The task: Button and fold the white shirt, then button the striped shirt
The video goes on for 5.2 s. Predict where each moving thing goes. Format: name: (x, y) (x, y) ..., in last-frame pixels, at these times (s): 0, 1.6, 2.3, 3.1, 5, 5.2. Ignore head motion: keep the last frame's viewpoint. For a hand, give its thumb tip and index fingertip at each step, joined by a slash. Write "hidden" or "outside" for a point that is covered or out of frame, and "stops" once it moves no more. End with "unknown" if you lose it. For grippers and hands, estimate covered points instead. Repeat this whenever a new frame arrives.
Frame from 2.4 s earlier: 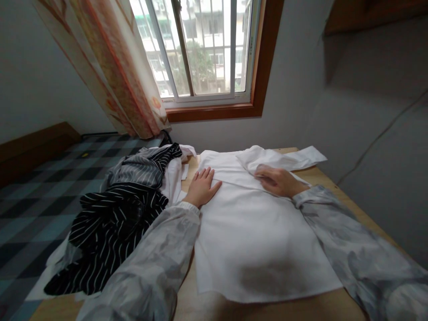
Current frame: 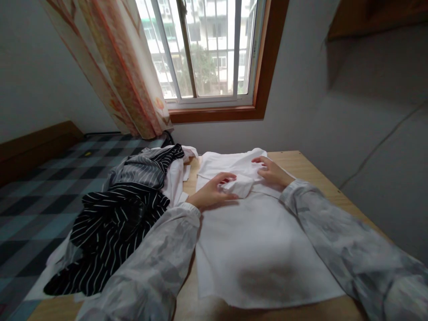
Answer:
white shirt: (249, 218) (250, 220) (252, 219) (261, 216) (252, 216) (249, 217)
left hand: (237, 198)/(238, 180) (215, 195)/(219, 189) (213, 201)/(224, 184) (217, 183)/(206, 188) (209, 161)/(199, 161) (204, 164)/(201, 164)
right hand: (259, 173)/(252, 164) (262, 163)/(258, 164) (272, 158)/(275, 154) (288, 162)/(288, 161) (269, 162)/(267, 151) (256, 168)/(257, 158)

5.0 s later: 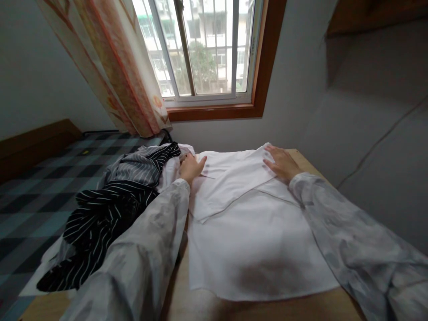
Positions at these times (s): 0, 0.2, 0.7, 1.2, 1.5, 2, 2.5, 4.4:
white shirt: (247, 214) (244, 216) (247, 213) (245, 212) (245, 213) (243, 215) (240, 216) (246, 223)
left hand: (205, 159)/(194, 160) (200, 162)/(197, 162) (202, 160)/(198, 157) (229, 184)/(225, 170) (216, 177)/(209, 166) (202, 171)/(196, 175) (198, 173)/(196, 177) (213, 175)/(208, 171)
right hand: (264, 161)/(263, 149) (252, 166)/(253, 157) (271, 161)/(277, 153) (255, 172)/(256, 161) (266, 168)/(269, 159) (239, 184)/(237, 169) (234, 179)/(234, 169) (235, 179)/(235, 166)

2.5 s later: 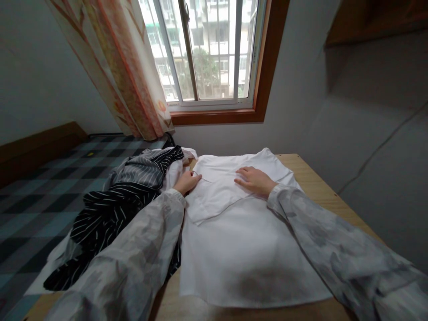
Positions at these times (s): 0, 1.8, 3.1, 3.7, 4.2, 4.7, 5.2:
white shirt: (241, 219) (247, 226) (256, 228) (252, 225) (253, 221) (251, 219) (256, 226)
left hand: (201, 176)/(198, 180) (215, 179)/(210, 174) (236, 195)/(235, 191) (231, 194)/(227, 196) (228, 194)/(220, 201) stops
right hand: (235, 182)/(235, 172) (236, 182)/(237, 170) (238, 166)/(238, 170) (224, 162)/(226, 154) (238, 161)/(240, 160) unknown

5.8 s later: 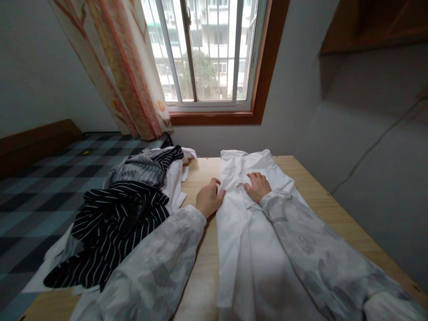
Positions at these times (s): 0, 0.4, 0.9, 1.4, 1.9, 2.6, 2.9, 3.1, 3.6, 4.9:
white shirt: (255, 230) (255, 230) (252, 224) (250, 224) stops
left hand: (223, 192)/(220, 186) (225, 197)/(219, 196) (228, 185)/(225, 183) (225, 172)/(220, 169) (220, 172)/(220, 175) (217, 171)/(219, 175) (216, 170)/(218, 174) (215, 169)/(216, 173) stops
right hand: (247, 184)/(247, 176) (247, 189)/(247, 183) (232, 162)/(235, 161) (233, 158)/(234, 160) (227, 157)/(229, 159) (215, 158)/(217, 160) (215, 155)/(216, 157) (220, 152)/(218, 150) (218, 162)/(220, 162) (232, 155)/(229, 157)

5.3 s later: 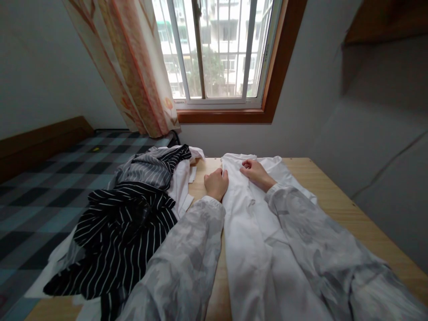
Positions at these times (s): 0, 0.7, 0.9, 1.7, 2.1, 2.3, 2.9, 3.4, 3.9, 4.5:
white shirt: (263, 232) (262, 234) (261, 234) (267, 235) (270, 236) (265, 230) (256, 217) (254, 218) (256, 217) (260, 216)
left hand: (225, 171)/(224, 176) (219, 170)/(218, 168) (233, 171)/(233, 167) (236, 172)/(236, 171) (256, 201)/(244, 182) (251, 196)/(242, 178) (240, 218)/(230, 216) (232, 219)/(216, 222) (234, 225)/(222, 225) (245, 227)/(233, 227)
right hand: (240, 169)/(242, 167) (236, 165)/(238, 160) (235, 165)/(239, 162) (254, 200)/(250, 183) (251, 185)/(251, 173) (250, 179)/(252, 169) (248, 169)/(252, 161) (241, 175)/(236, 174) (236, 181)/(234, 185) (246, 179)/(242, 180)

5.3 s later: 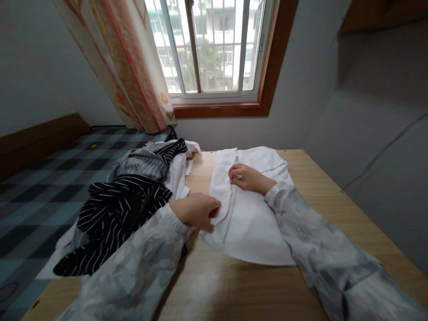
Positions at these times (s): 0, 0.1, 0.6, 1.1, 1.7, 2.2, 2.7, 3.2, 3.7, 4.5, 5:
white shirt: (251, 203) (252, 201) (252, 189) (254, 193) (252, 198) (254, 198) (249, 200) (244, 203) (244, 202) (248, 203) (256, 200)
left hand: (209, 229)/(210, 218) (208, 220)/(209, 214) (201, 191)/(205, 190) (204, 195)/(206, 190) (214, 202)/(212, 194) (213, 198)/(207, 196) (206, 194)/(204, 190) (202, 193)/(201, 189) (201, 191)/(200, 188) (212, 175)/(206, 174) (209, 162)/(209, 162)
right hand: (232, 182)/(232, 183) (231, 179)/(233, 179) (242, 168)/(243, 166) (260, 175)/(259, 172) (262, 184)/(262, 180) (275, 169)/(275, 165) (281, 183)/(281, 176) (294, 165)/(294, 164) (305, 167)/(307, 171) (307, 161)/(315, 167) unknown

